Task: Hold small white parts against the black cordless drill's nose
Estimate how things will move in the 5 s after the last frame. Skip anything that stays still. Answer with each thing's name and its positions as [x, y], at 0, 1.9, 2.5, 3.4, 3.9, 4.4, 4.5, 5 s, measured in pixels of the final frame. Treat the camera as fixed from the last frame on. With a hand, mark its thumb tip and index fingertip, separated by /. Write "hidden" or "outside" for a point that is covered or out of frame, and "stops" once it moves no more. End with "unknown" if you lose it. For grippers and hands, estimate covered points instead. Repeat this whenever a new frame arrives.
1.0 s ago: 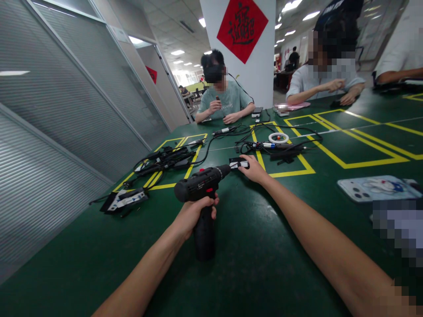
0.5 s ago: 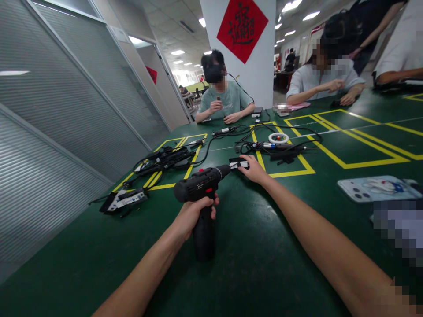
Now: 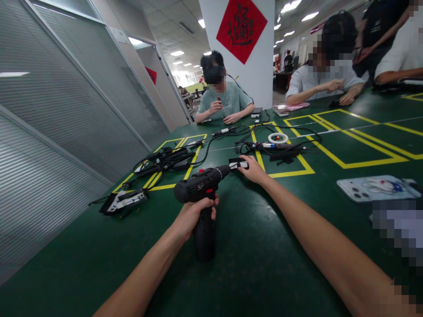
right hand: [240, 168]/[239, 156] [230, 163]/[221, 163] [236, 165]/[237, 155] [237, 163]/[236, 161] stops

